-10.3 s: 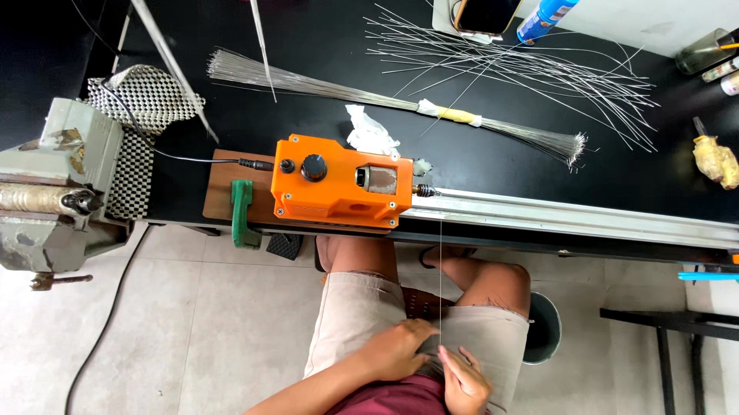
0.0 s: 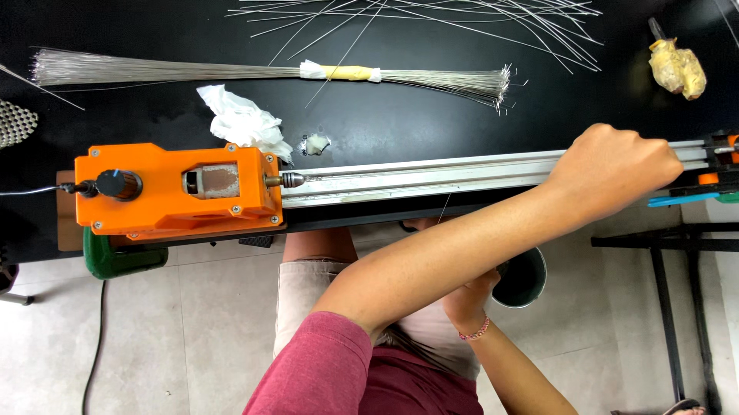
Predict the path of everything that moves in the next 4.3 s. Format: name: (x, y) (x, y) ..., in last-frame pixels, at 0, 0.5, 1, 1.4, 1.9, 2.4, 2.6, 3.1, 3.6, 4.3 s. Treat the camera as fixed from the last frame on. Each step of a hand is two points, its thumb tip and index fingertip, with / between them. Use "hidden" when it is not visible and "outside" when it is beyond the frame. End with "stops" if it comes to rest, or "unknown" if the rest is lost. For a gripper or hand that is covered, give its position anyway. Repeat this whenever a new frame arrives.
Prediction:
thin wrapping wire: hidden hidden (455, 204) (461, 202) (471, 201) (488, 199) (492, 201) (499, 201) (509, 198) hidden
left hand: (608, 163)/(631, 185) (625, 165)/(638, 183) (618, 162)/(641, 182) (625, 160)/(644, 182) (628, 160)/(644, 184) (627, 158)/(648, 183) (636, 161)/(651, 184) (636, 161)/(654, 185) (638, 158)/(659, 184) (651, 158)/(664, 181)

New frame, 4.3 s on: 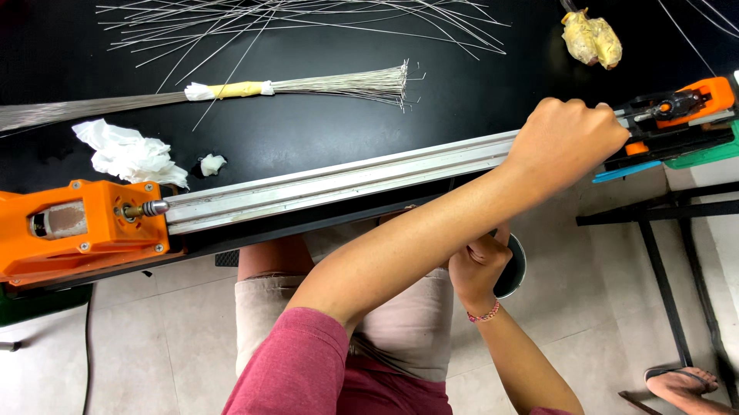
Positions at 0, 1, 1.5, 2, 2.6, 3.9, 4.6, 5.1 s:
thin wrapping wire: hidden hidden hidden hidden hidden (523, 176) (535, 174) (545, 173)
left hand: (572, 131)/(585, 153) (581, 127)/(591, 148) (592, 119)/(599, 121) (594, 120)/(603, 120) (596, 117)/(610, 109) (504, 143)/(522, 140) (536, 138)/(544, 140) (549, 134)/(558, 138)
right hand: (472, 239)/(481, 266) (491, 229)/(498, 258) (490, 218)/(478, 244) (496, 215)/(482, 232) (504, 213)/(491, 219) (517, 200)/(521, 192) (530, 199)/(534, 190) (538, 198)/(544, 189)

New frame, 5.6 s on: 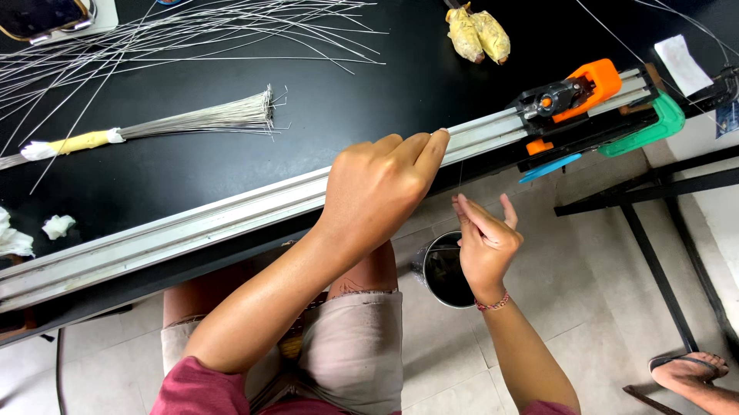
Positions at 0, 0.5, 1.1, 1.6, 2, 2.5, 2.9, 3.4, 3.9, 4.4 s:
thin wrapping wire: (461, 179) (471, 176) (480, 173) (483, 172) (487, 170) (491, 169) (493, 169) (498, 166) hidden hidden
left hand: (417, 146)/(431, 145) (437, 144)/(450, 138) (456, 135)/(468, 130) (463, 131)/(474, 130) (465, 129)/(475, 132) (466, 125)/(475, 140) (468, 126)/(476, 142) (465, 126)/(475, 137) (240, 199)/(258, 160) outside
right hand: (460, 206)/(461, 197) (470, 202)/(472, 195) (478, 200)/(480, 191) (483, 197)/(485, 189) (486, 196)/(489, 188) (489, 197)/(492, 188) (489, 198)/(493, 188) (494, 197)/(498, 187) (514, 196)/(527, 182) (465, 26)/outside

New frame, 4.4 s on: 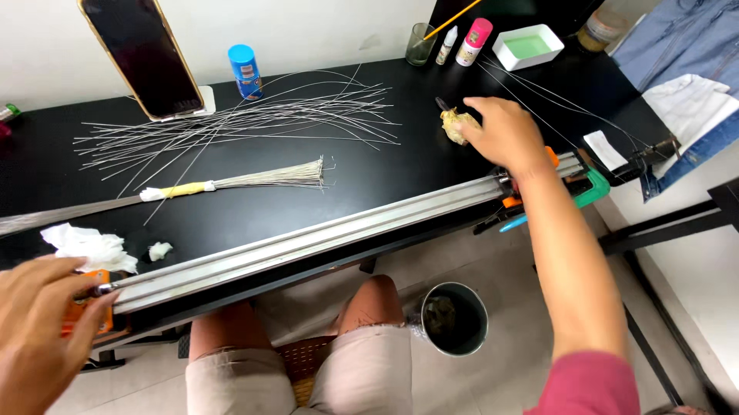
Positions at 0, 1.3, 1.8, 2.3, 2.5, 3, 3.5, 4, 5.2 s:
pliers with yellow wrapped handles: (457, 124) (509, 221) (510, 215) stops
small metal drill chuck: (104, 288) (90, 293) (96, 294) (105, 295) stops
left hand: (112, 295)/(92, 279) (97, 298)/(95, 292) unknown
right hand: (461, 125)/(469, 100) (509, 214)/(508, 193) (503, 203)/(506, 188) (499, 203)/(502, 189) stops

